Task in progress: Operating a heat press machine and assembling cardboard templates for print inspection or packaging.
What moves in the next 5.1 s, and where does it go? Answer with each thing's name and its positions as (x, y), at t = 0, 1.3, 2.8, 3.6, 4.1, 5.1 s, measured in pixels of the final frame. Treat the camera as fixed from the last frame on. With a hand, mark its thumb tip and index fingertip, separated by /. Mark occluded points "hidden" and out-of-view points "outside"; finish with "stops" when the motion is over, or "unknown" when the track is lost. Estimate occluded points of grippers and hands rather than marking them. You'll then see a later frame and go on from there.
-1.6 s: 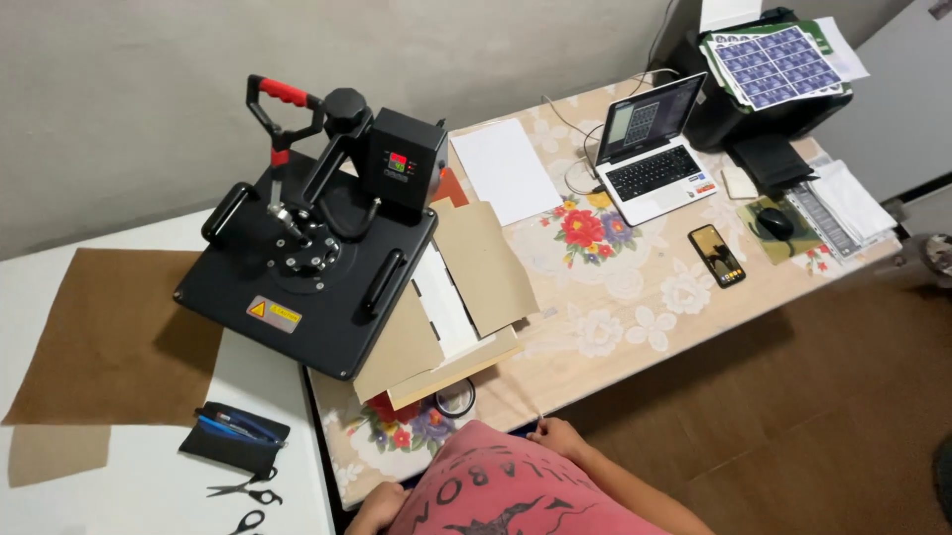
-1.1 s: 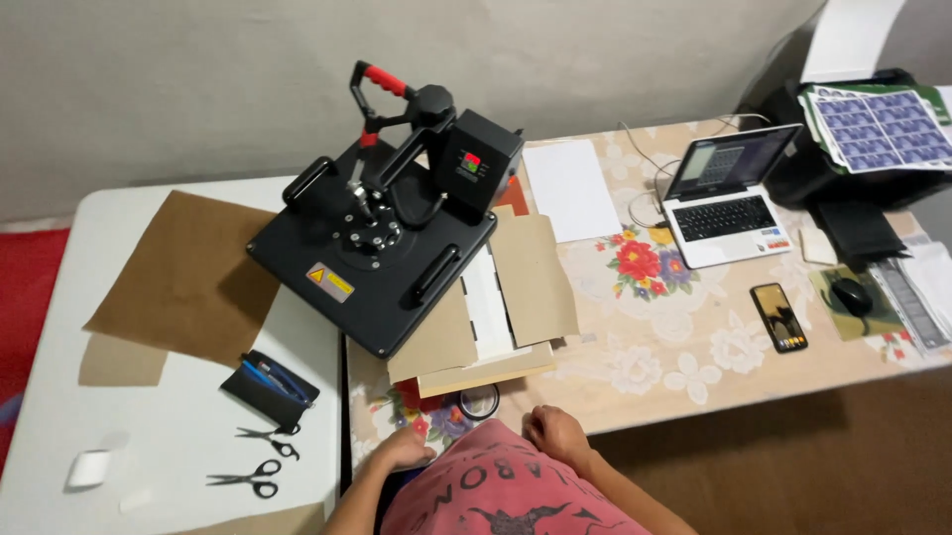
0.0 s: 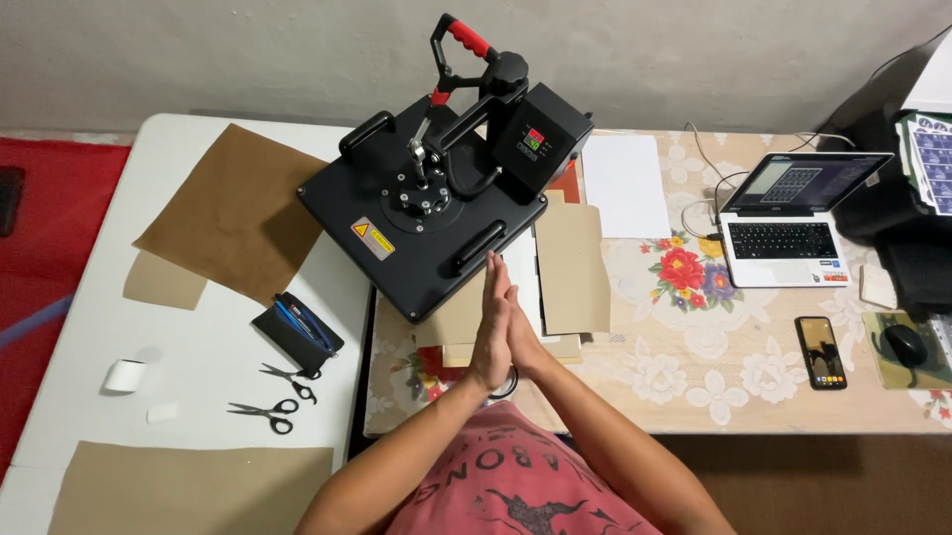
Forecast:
black heat press swing head: (422, 201) (427, 197) (474, 223) (509, 229) stops
cardboard template stack with white strip: (524, 282) (524, 282) (524, 282) (524, 282) (524, 282) (507, 346)
left hand: (502, 298)/(501, 259) (361, 145)/(349, 140) (387, 206)/(375, 208) (421, 239)/(414, 239) (408, 252)/(393, 246) (431, 344)/(422, 345)
right hand: (505, 268)/(495, 246) (463, 256)/(474, 244) (550, 261)/(569, 235) (595, 238)/(607, 210) (604, 258)/(624, 249) (593, 331)/(590, 338)

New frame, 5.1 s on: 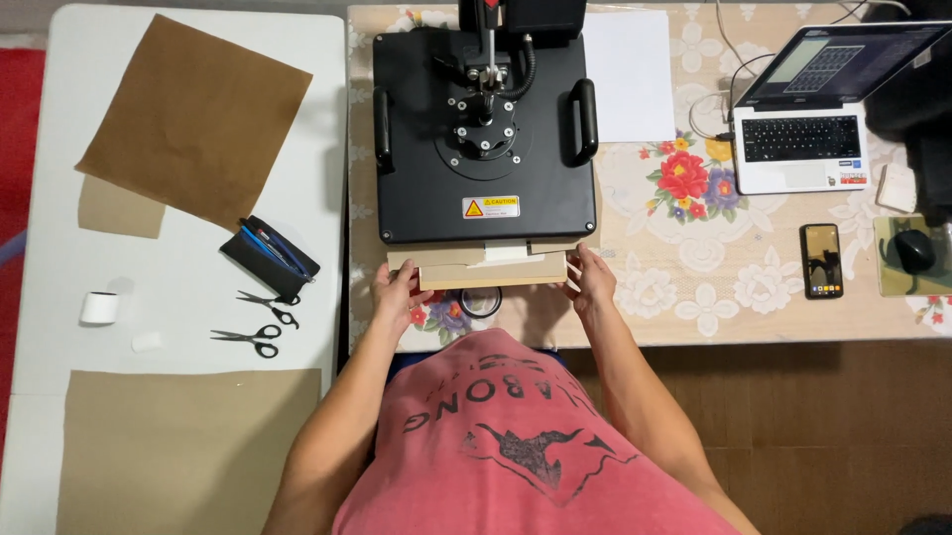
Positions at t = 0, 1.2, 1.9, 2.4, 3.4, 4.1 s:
black heat press swing head: (485, 131) (485, 131) (485, 131) (485, 131) (485, 131) (450, 128)
left hand: (409, 261)/(401, 262) (428, 256)/(418, 256) (431, 267)/(418, 268) (441, 265)/(437, 267) (440, 264)/(431, 271) (441, 285)/(428, 291)
right hand: (580, 241)/(578, 249) (571, 239)/(573, 239) (594, 233)/(589, 245) (583, 240)/(581, 241) (595, 235)/(593, 239) (533, 174)/(543, 174)

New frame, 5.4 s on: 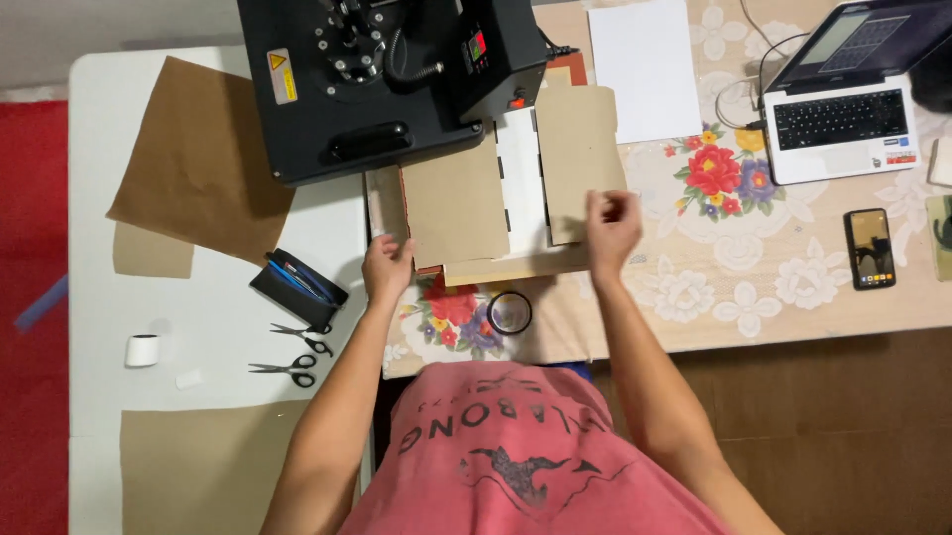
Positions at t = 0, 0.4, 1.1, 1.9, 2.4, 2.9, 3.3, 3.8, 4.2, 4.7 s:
left hand: (413, 240)/(392, 238) (424, 236)/(407, 230) (437, 228)/(394, 231) (494, 292)/(477, 299) (501, 271)/(500, 274) (500, 262)/(499, 265) (504, 257)/(500, 266) (434, 248)/(426, 269) (430, 252)/(415, 273) (423, 233)/(389, 244)
right hand: (595, 193)/(606, 195) (606, 201)/(652, 192) (606, 201)/(637, 189) (608, 201)/(638, 192) (609, 198)/(640, 188) (608, 190)/(641, 179) (608, 189)/(638, 179) (599, 199)/(645, 179) stops

